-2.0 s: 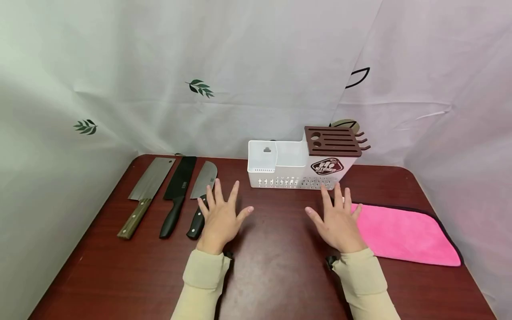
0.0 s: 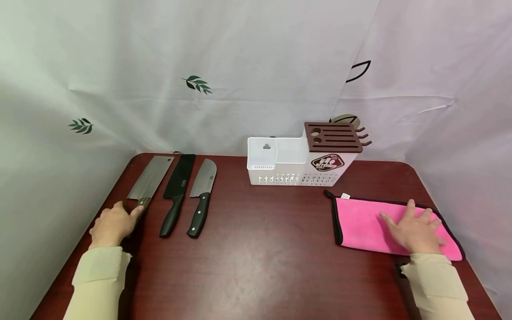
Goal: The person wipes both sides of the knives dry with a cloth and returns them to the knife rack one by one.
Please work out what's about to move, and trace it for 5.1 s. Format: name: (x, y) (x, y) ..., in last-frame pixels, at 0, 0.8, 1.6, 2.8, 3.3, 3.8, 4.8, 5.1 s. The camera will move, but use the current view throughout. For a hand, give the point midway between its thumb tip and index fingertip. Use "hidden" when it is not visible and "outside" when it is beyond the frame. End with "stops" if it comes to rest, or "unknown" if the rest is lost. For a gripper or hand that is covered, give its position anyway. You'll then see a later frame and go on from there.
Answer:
steel cleaver with wooden handle: (146, 188) (146, 187) (146, 188) (139, 186) (146, 183) (153, 180) (177, 183) (187, 187)
pink cloth with black trim: (394, 227) (394, 226) (393, 226) (394, 227) (394, 226) (389, 225) (378, 206) (382, 205)
left hand: (122, 207) (128, 216) (132, 219) (128, 210) (133, 209) (141, 210) (161, 220) (169, 224)
right hand: (399, 207) (384, 216) (382, 215) (383, 217) (383, 218) (383, 219) (399, 202) (404, 200)

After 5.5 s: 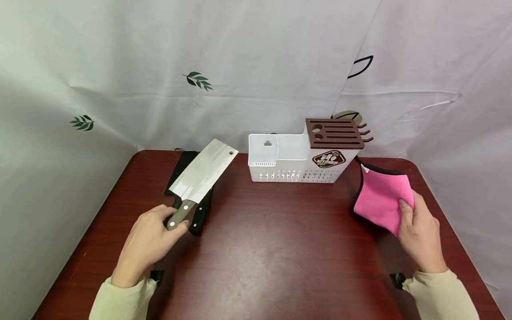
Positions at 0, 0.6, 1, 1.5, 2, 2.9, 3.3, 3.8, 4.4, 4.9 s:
steel cleaver with wooden handle: (196, 182) (220, 193) (238, 201) (252, 206) (265, 214) (272, 218) (274, 217) (277, 215) (277, 214) (277, 211)
pink cloth with black trim: (384, 199) (382, 197) (377, 197) (367, 200) (352, 198) (323, 201) (311, 199) (311, 201) (309, 201) (306, 201)
left hand: (177, 224) (193, 238) (206, 245) (219, 251) (234, 253) (241, 257) (243, 257) (245, 256) stops
right hand: (409, 195) (408, 193) (402, 193) (391, 194) (374, 192) (332, 197) (314, 202) (300, 211) (301, 213) (292, 216)

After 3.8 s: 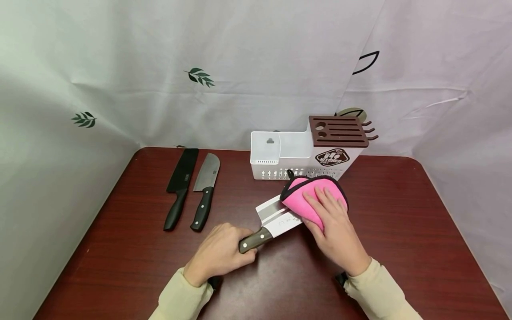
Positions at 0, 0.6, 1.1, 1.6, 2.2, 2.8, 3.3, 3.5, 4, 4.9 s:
pink cloth with black trim: (314, 200) (312, 200) (309, 200) (307, 201) (310, 201) (326, 199) (334, 201) (338, 202) (342, 204) (296, 211)
right hand: (303, 210) (304, 212) (294, 215) (281, 220) (285, 214) (312, 206) (321, 211) (327, 210) (334, 208) (284, 223)

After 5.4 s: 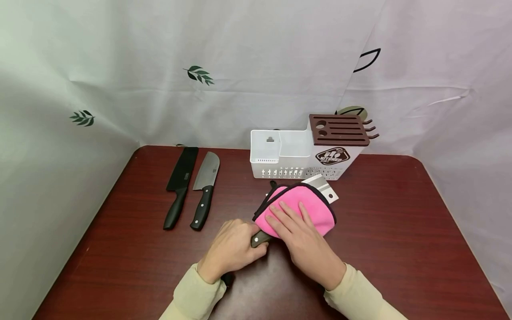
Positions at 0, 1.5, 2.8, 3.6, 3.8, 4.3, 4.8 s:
steel cleaver with wooden handle: (287, 208) (285, 208) (286, 209) (279, 205) (277, 207) (271, 203) (271, 201)
pink cloth with black trim: (295, 210) (330, 204) (323, 199) (340, 191) (347, 193) (350, 193) (354, 191)
left hand: (253, 248) (258, 247) (256, 249) (254, 241) (252, 239) (250, 229) (243, 234)
right hand: (274, 227) (312, 209) (302, 202) (342, 196) (350, 195) (363, 195) (370, 188)

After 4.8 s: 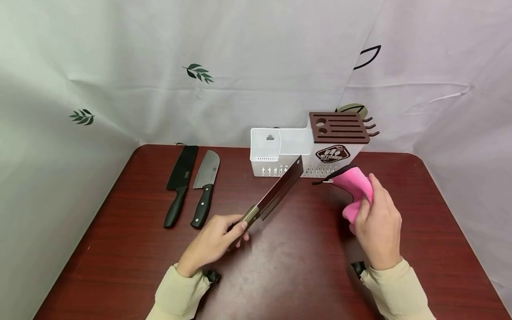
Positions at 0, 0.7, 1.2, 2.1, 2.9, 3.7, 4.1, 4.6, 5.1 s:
steel cleaver with wooden handle: (271, 199) (279, 206) (285, 210) (286, 207) (279, 197) (283, 205) (285, 207) stops
pink cloth with black trim: (354, 189) (341, 188) (324, 188) (319, 190) (304, 200) (329, 194) (333, 189) (331, 185) (320, 193)
left hand: (243, 233) (255, 237) (262, 239) (262, 237) (256, 228) (256, 235) (258, 239) (262, 242) (262, 239)
right hand: (370, 186) (355, 183) (331, 185) (304, 195) (289, 220) (319, 200) (326, 188) (322, 183) (304, 197)

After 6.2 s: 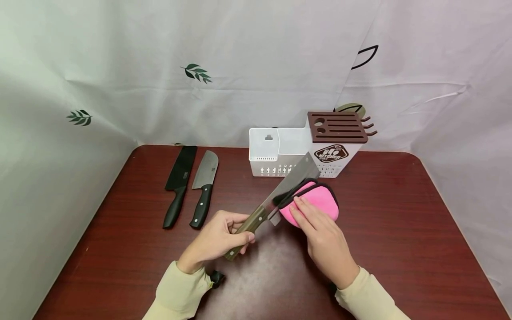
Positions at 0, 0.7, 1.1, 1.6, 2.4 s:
steel cleaver with wooden handle: (279, 199) (271, 205) (261, 194) (253, 163) (261, 103)
pink cloth with black trim: (310, 204) (329, 200) (338, 203) (342, 203) (342, 201)
left hand: (253, 235) (236, 237) (220, 223) (204, 186) (214, 97)
right hand: (296, 216) (322, 201) (339, 197) (352, 196) (351, 192)

